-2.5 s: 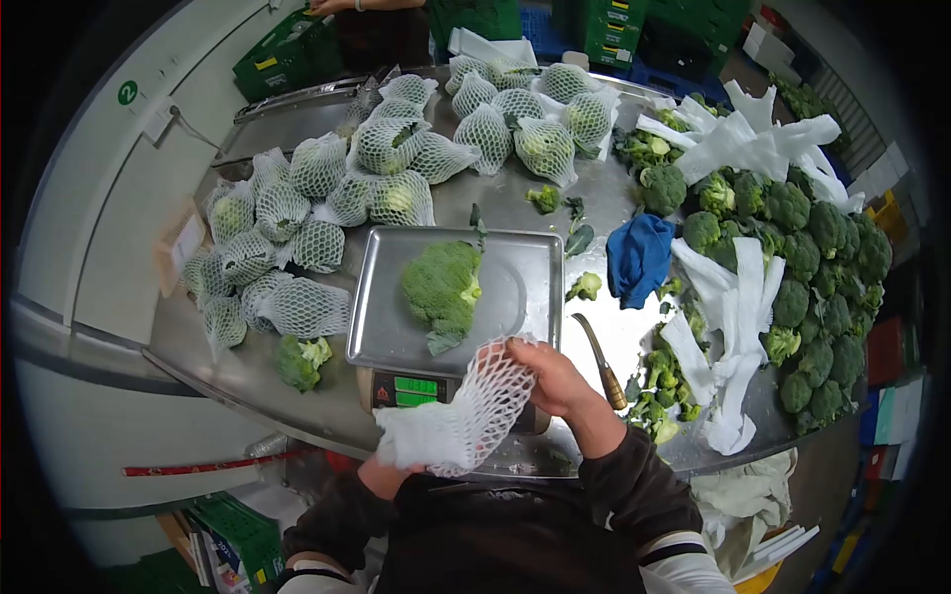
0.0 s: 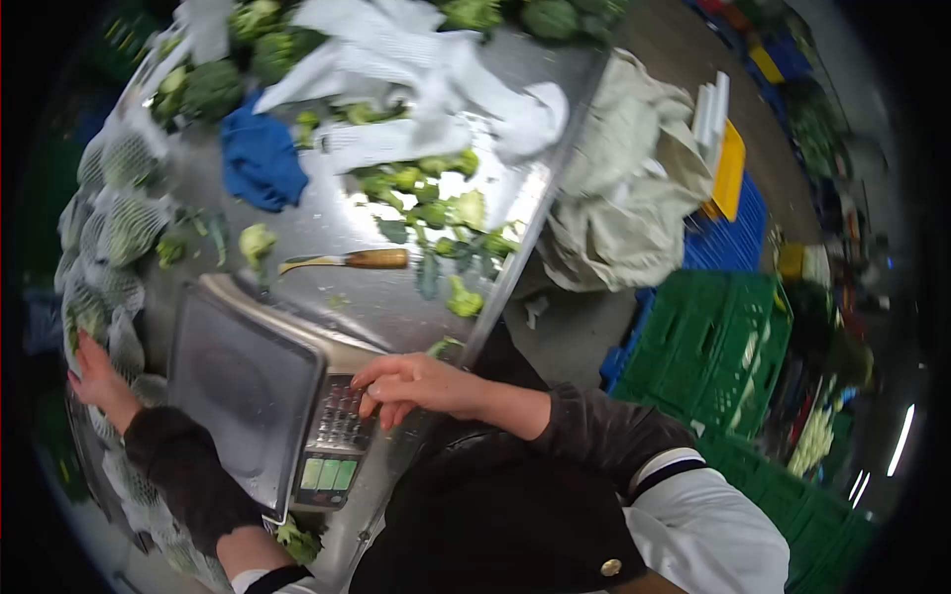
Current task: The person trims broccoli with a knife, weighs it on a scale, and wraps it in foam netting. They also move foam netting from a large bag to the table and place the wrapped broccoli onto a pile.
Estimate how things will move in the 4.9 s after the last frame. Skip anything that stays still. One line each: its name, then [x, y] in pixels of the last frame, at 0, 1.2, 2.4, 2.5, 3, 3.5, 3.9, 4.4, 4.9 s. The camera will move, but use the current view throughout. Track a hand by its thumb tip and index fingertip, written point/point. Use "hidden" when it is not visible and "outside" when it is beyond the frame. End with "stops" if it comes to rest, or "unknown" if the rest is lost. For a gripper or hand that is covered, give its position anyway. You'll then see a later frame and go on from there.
broccoli head: [86, 319] hidden hidden hidden [83, 341] stops
white foam net sleeve: [85, 313] hidden hidden hidden [83, 341] stops
broccoli head: hidden hidden [582, 350] [618, 351] [232, 433] [240, 455] stops
white foam net sleeve: [535, 310] [535, 310] [601, 353] [611, 347] [508, 361] [390, 387] [408, 413] [414, 389] [376, 492]
left hand: [81, 355]/[76, 339] [510, 303]/[493, 302] [581, 357]/[567, 327] [616, 370]/[601, 318] [263, 458]/[190, 430] [326, 460]/[245, 439] [368, 380]/[355, 370] [343, 372]/[300, 352] [289, 482]/[302, 485]
right hand: [372, 390]/[357, 387] [559, 327]/[556, 326] [604, 364]/[607, 358] [616, 358]/[619, 351] [538, 375]/[539, 369] [434, 419]/[429, 417] [383, 387]/[300, 312] [343, 354]/[318, 341] [362, 429]/[361, 443]

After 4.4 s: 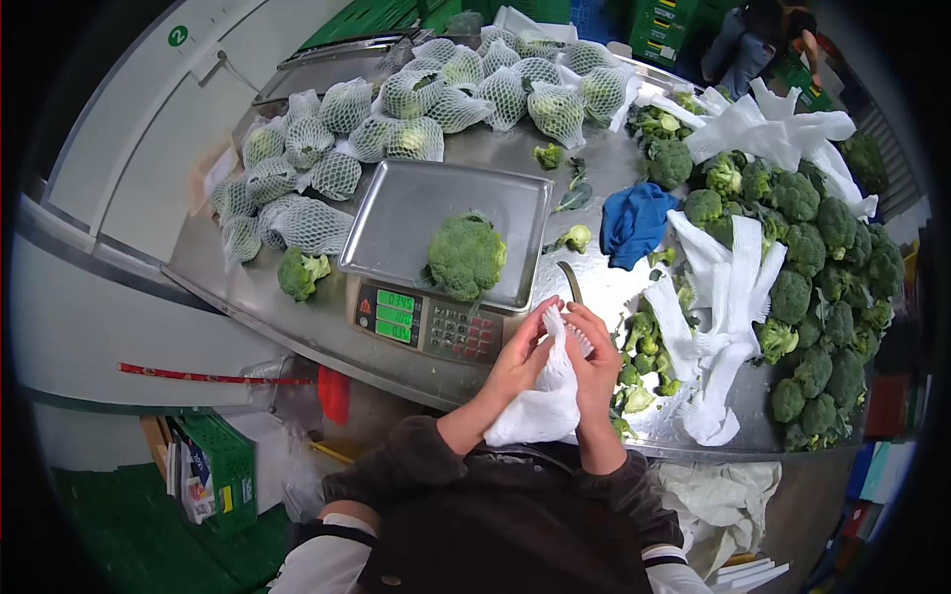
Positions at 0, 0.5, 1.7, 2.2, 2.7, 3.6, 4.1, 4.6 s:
broccoli head: [467, 255] [467, 255] [479, 329] [480, 116] [467, 69] stops
white foam net sleeve: [545, 389] [447, 368] [478, 328] [482, 104] [473, 64] stops
broccoli head: [811, 371] [811, 371] [811, 371] [811, 371] [811, 371] [810, 372] [581, 287] [470, 218]
left hand: [553, 337]/[553, 301] [439, 291]/[444, 303] [457, 276]/[494, 285] [451, 114]/[471, 108] [436, 72]/[446, 77] [653, 284]/[649, 259] [583, 319]/[578, 240] [478, 242]/[448, 183]
right hand: [564, 335]/[566, 315] [495, 353]/[470, 352] [575, 289]/[533, 287] [563, 261]/[545, 264] [693, 361]/[686, 358] [817, 390]/[836, 372] [713, 346]/[737, 319] [735, 317]/[745, 316]

